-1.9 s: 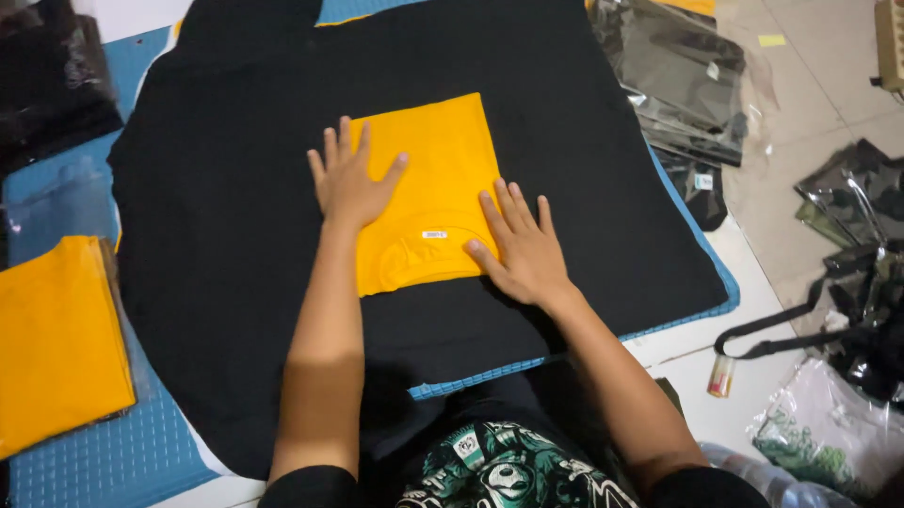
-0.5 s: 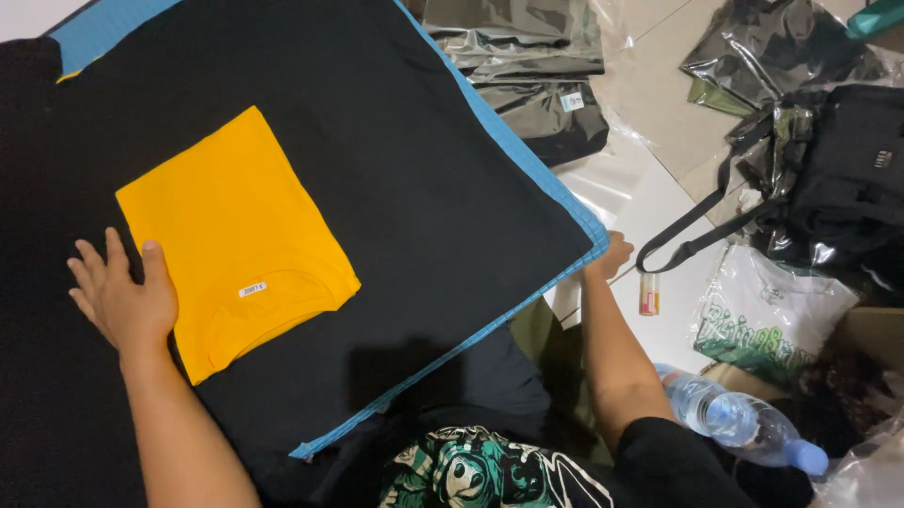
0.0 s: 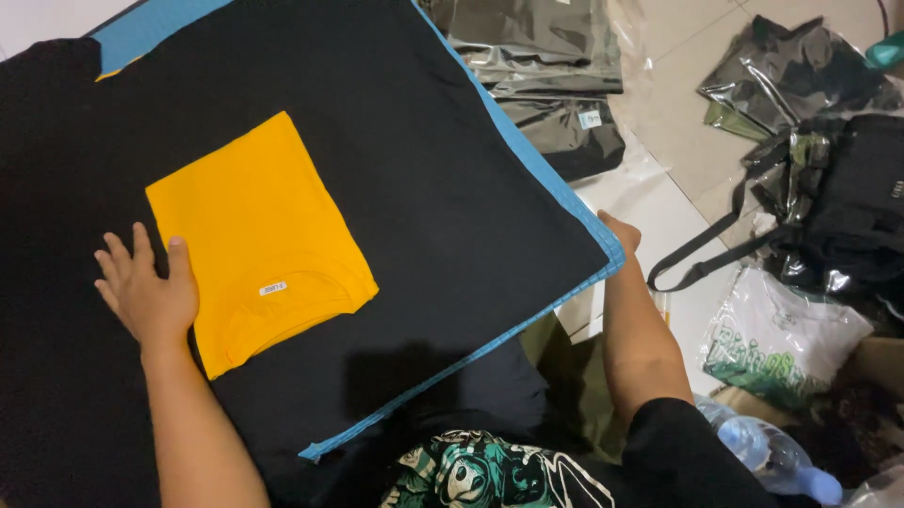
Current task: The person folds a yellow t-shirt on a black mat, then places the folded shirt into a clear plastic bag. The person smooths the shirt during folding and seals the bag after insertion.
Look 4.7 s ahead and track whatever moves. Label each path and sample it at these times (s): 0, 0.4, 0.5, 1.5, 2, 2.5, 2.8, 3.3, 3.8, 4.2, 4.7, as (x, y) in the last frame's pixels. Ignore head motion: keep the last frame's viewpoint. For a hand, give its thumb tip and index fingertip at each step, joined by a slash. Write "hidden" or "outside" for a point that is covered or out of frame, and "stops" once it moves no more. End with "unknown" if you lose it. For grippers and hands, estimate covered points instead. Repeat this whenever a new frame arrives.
folded yellow t-shirt: (260, 243) (260, 243) (260, 243) (260, 243) (260, 243) (260, 243) (260, 243) (252, 246) (341, 214) (347, 213) (324, 220)
clear plastic bag: (610, 240) (610, 245) (625, 252) (689, 224) (46, 237) (143, 205) (104, 248) (82, 251) (87, 257) (23, 281) (23, 281)
left hand: (172, 240)/(136, 226) (171, 239)/(134, 226) (169, 240)/(133, 225) (166, 253)/(121, 236) (69, 285)/(80, 233) (91, 274)/(99, 263) (74, 294)/(66, 287) (48, 302)/(16, 302) (56, 318)/(10, 306) (222, 316)/(217, 292) (257, 274)/(266, 263)
right hand: (599, 208)/(606, 226) (617, 222)/(619, 224) (639, 238)/(643, 236) (730, 149)/(728, 148) (62, 222)/(72, 220) (220, 142)/(232, 153) (280, 163)/(303, 141) (251, 215)/(274, 198) (346, 185)/(360, 162) (348, 167)/(363, 158) (319, 161)/(305, 119)

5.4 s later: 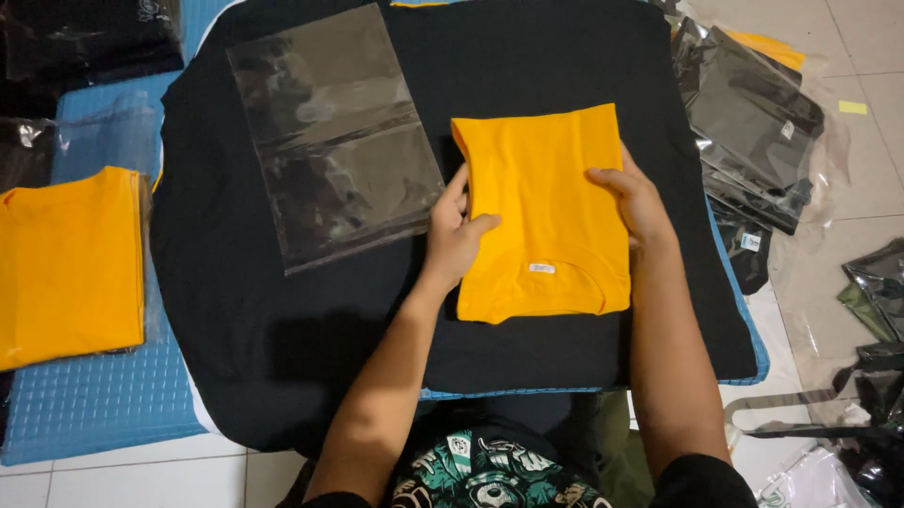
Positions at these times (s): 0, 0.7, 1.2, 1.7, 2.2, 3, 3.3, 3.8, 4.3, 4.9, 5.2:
folded yellow t-shirt: (544, 214) (523, 232) (525, 231) (502, 259) (541, 223) (541, 220) (543, 218) (533, 228) (531, 238) (497, 263) (494, 268)
clear plastic bag: (336, 137) (336, 137) (336, 137) (336, 137) (336, 137) (352, 126) (349, 118) (344, 111) (349, 127) (351, 124) (360, 116)
left hand: (499, 213)/(473, 154) (530, 245)/(512, 145) (475, 155)/(457, 117) (445, 168)/(428, 138) (364, 200)/(357, 174) (391, 208)/(396, 203) (395, 221)/(396, 209) (377, 202)/(378, 197) (391, 210)/(398, 202) (377, 194)/(388, 187) (385, 181)/(393, 171)
right hand: (582, 177)/(596, 123) (493, 202)/(515, 127) (522, 231)/(507, 164) (495, 257)/(469, 197) (533, 186)/(535, 146) (536, 181)/(538, 144) (536, 182)/(540, 143) (524, 195)/(524, 152) (519, 200)/(515, 158) (468, 237)/(456, 199) (457, 243)/(441, 206)

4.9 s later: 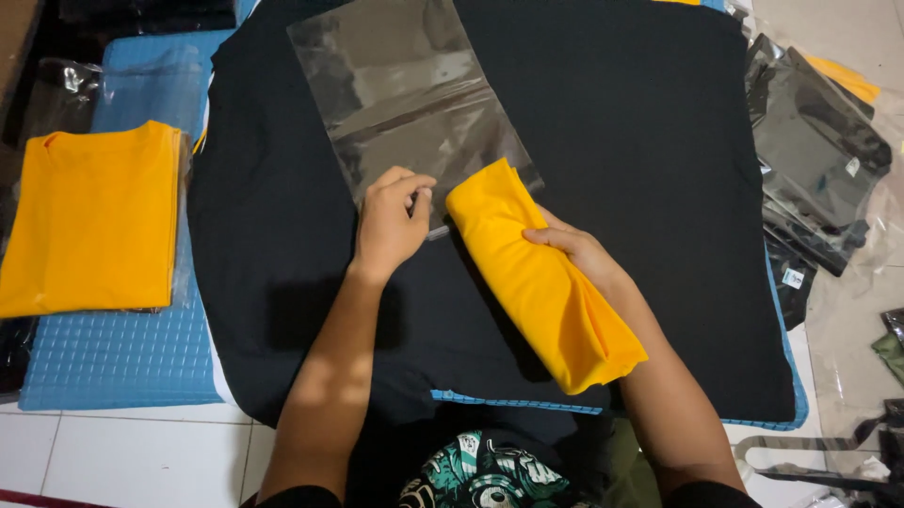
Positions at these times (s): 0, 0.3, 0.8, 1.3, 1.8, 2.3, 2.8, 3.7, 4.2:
folded yellow t-shirt: (541, 275) (539, 281) (536, 277) (530, 277) (539, 252) (542, 260) (558, 220) (541, 180) (565, 177)
clear plastic bag: (410, 113) (426, 106) (464, 131) (478, 136) (505, 151) (498, 148) (525, 169) (541, 192) (566, 182)
left hand: (423, 188)/(435, 182) (437, 176)/(447, 167) (493, 203)/(511, 194) (460, 185)/(384, 169) (523, 258)/(435, 195) (521, 206)/(489, 202) (562, 297)/(493, 243) (580, 333)/(512, 237) (487, 205)/(488, 202)
right hand: (520, 247)/(508, 204) (509, 253)/(493, 210) (502, 238)/(495, 195) (509, 242)/(503, 198) (530, 208)/(526, 178) (520, 214)/(517, 190) (551, 177)/(526, 172) (541, 126)/(512, 129) (568, 136)/(541, 124)

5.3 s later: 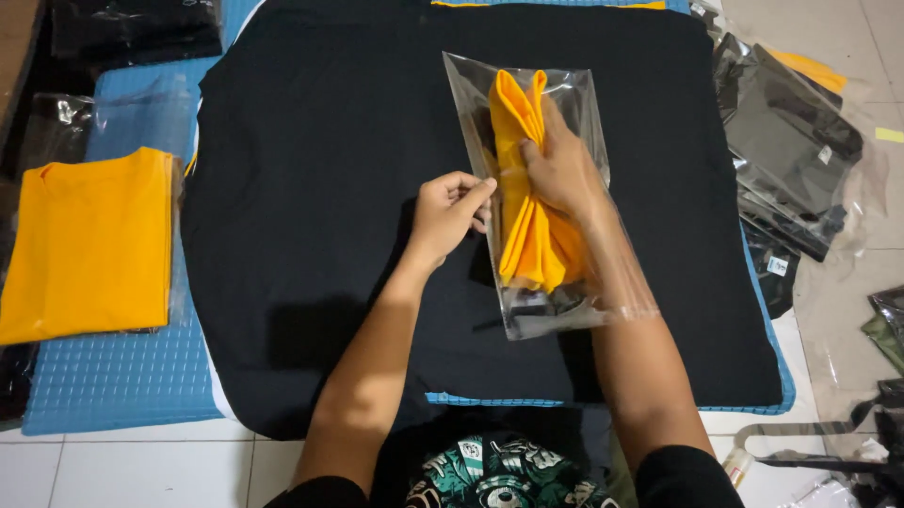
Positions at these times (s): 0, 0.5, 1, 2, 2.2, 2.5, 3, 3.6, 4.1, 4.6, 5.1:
folded yellow t-shirt: (531, 183) (530, 185) (533, 189) (513, 202) (513, 202) (512, 202) (509, 202) (508, 199) (510, 203) (502, 184) (497, 177)
clear plastic bag: (544, 198) (532, 197) (530, 200) (513, 213) (515, 213) (514, 213) (511, 212) stops
left hand: (493, 181)/(490, 199) (476, 184)/(480, 192) (455, 192)/(464, 202) (419, 171)/(391, 161) (417, 174)/(392, 160) (412, 176)/(395, 164) (428, 176)/(407, 168) (440, 210)/(429, 198) (551, 395)/(526, 337) (550, 397)/(528, 327) (552, 396)/(527, 322)
right hand: (524, 138)/(531, 95) (523, 199)/(539, 151) (479, 159)/(488, 113) (445, 200)/(467, 143) (449, 202)/(491, 141) (470, 209)/(509, 160) (457, 283)/(515, 206) (479, 289)/(491, 228) (496, 285)/(499, 232) (481, 271)/(480, 218) (479, 271)/(485, 214)

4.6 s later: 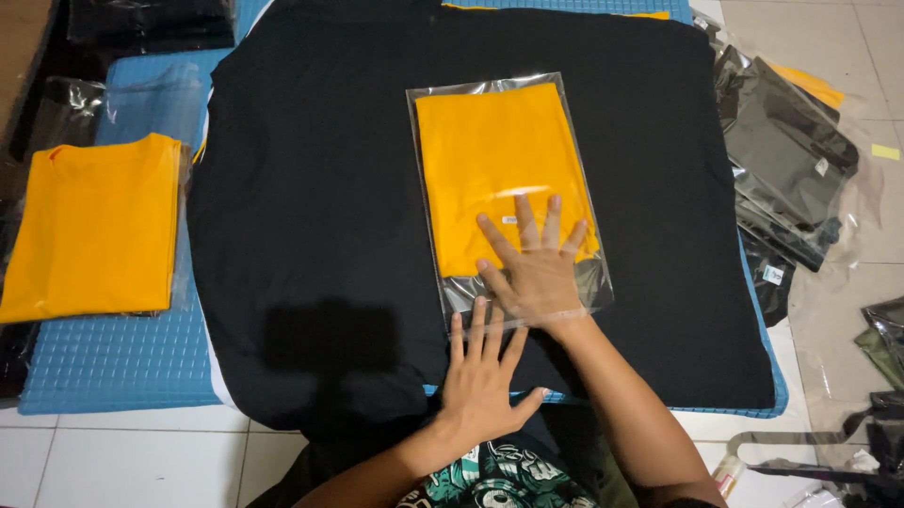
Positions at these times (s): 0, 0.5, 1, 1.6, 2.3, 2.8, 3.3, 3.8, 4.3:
folded yellow t-shirt: (504, 178) (500, 171) (497, 175) (504, 190) (526, 210) (539, 249) (524, 245) (314, 244) (222, 252)
clear plastic bag: (507, 202) (507, 203) (503, 208) (518, 225) (557, 225) (557, 226) (546, 224) (343, 229) (257, 228)
left hand: (544, 392)/(524, 322) (546, 391)/(524, 317) (480, 381)/(464, 373) (462, 282)/(443, 259) (439, 218)/(440, 186) (469, 308)/(451, 285) (418, 249)/(400, 242) (204, 246)/(203, 248) (123, 282)/(109, 271)
right hand: (480, 265)/(481, 214) (478, 266)/(486, 210) (567, 357)/(565, 340) (633, 283)/(657, 268) (560, 331)/(539, 307) (637, 276)/(658, 260) (606, 275)/(640, 247) (560, 271)/(582, 244) (345, 241)/(351, 202)

